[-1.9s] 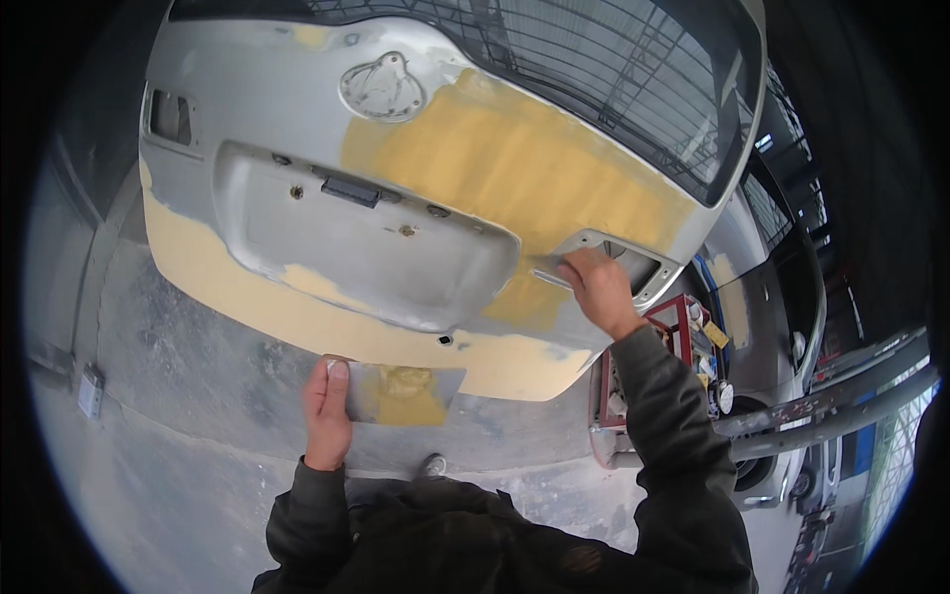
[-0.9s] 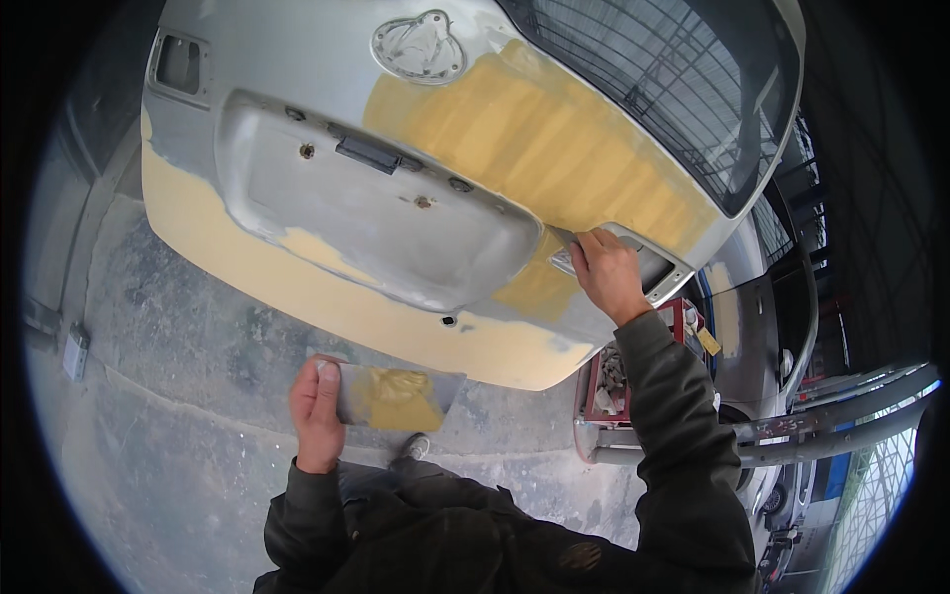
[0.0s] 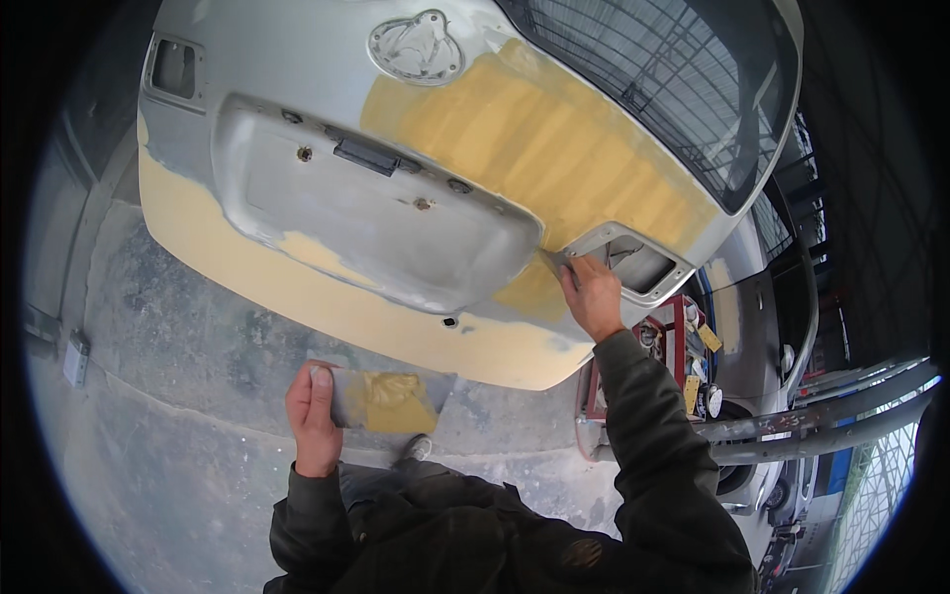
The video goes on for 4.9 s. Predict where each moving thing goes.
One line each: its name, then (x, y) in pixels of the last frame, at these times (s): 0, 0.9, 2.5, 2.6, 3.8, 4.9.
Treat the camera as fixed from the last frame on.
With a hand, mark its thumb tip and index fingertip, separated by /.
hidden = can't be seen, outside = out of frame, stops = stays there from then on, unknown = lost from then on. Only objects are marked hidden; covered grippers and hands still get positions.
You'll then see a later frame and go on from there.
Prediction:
metal putty plate with yellow filler mound: (389, 399) (447, 363) (550, 462) (548, 463) (512, 426) (438, 425)
metal spreader with filler-coated edge: (558, 266) (560, 422) (626, 421) (620, 433) (551, 443) (547, 409)
left hand: (319, 369)/(339, 381) (399, 309)/(413, 314) (542, 446)/(537, 437) (540, 443)/(534, 436) (483, 402)/(487, 402) (385, 405)/(400, 413)
right hand: (559, 274)/(565, 272) (580, 416)/(570, 412) (631, 437)/(624, 423) (626, 442)/(621, 426) (561, 434)/(554, 432) (554, 404)/(551, 405)

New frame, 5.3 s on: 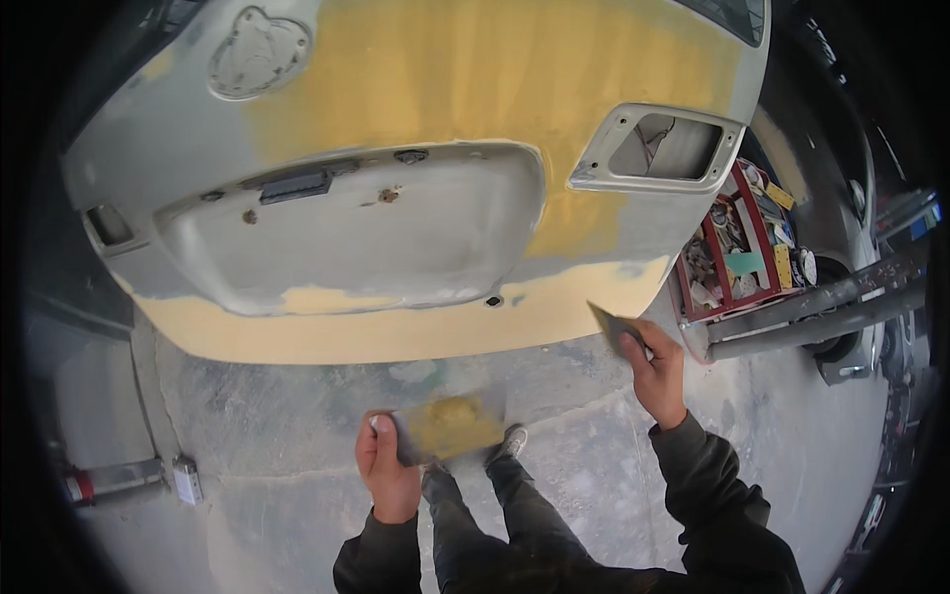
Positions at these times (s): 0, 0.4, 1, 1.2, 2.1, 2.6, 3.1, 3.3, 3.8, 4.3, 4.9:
metal putty plate with yellow filler mound: (447, 428) (421, 420) (410, 409) (408, 375) (419, 351) (400, 355) (408, 360) (411, 362) (404, 364) (403, 365) (410, 369)
metal spreader with filler-coated edge: (617, 331) (582, 221) (581, 242) (569, 272) (507, 325) (580, 240) (593, 226) (581, 255) (573, 258) (586, 251) (593, 224)
left hand: (376, 418)/(397, 423) (365, 405)/(380, 413) (355, 389)/(368, 399) (357, 363)/(373, 366) (373, 329)/(393, 329) (344, 344)/(359, 336) (351, 350)/(366, 340) (355, 349)/(370, 339) (350, 352)/(364, 344) (350, 355)/(362, 346) (358, 356)/(371, 346)
right hand: (623, 338)/(618, 319) (568, 258)/(544, 228) (562, 274)/(544, 246) (549, 311)/(534, 283) (494, 370)/(466, 364) (562, 281)/(541, 258) (572, 265)/(553, 242) (564, 284)/(543, 260) (556, 287)/(539, 258) (572, 277)/(552, 249) (572, 260)/(561, 226)

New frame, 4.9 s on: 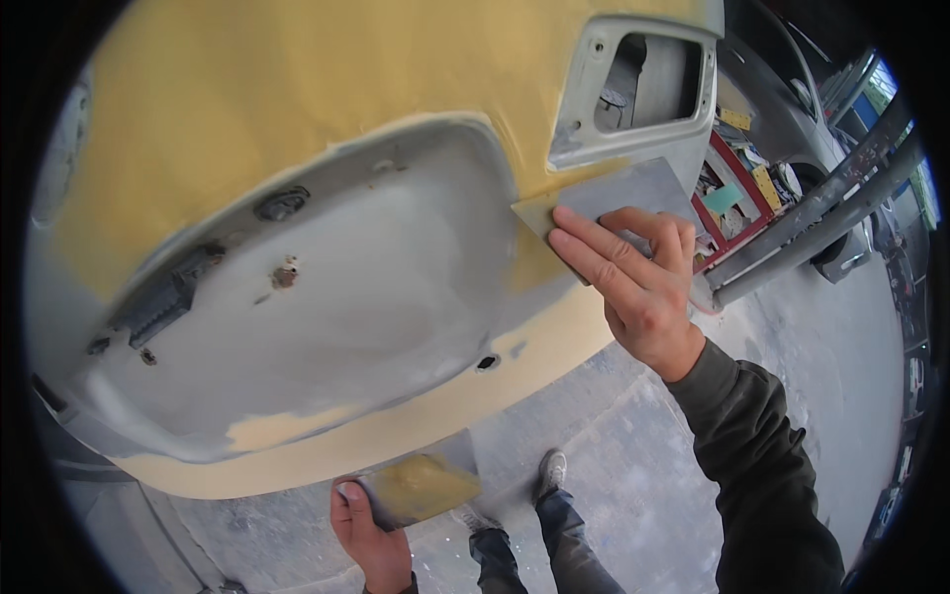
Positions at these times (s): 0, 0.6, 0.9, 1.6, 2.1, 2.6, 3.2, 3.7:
metal putty plate with yellow filler mound: (417, 483) (411, 491) (414, 488) (427, 480) (418, 490) (237, 512) (113, 438) (111, 424)
metal spreader with filler-coated edge: (609, 215) (621, 148) (584, 61) (596, 62) (621, 179) (486, 203) (357, 238) (353, 227)
left hand: (344, 490)/(358, 468) (334, 499)/(351, 480) (340, 499)/(357, 487) (354, 490)/(372, 474) (345, 505)/(362, 491) (139, 500)/(163, 485) (53, 397)/(72, 396) (44, 358)/(71, 370)
right hand: (591, 277)/(564, 233) (598, 227)/(551, 206) (575, 141)/(525, 136) (594, 161)/(533, 146) (619, 248)/(578, 199) (477, 289)/(495, 228) (319, 256)/(326, 206) (321, 252)/(325, 192)

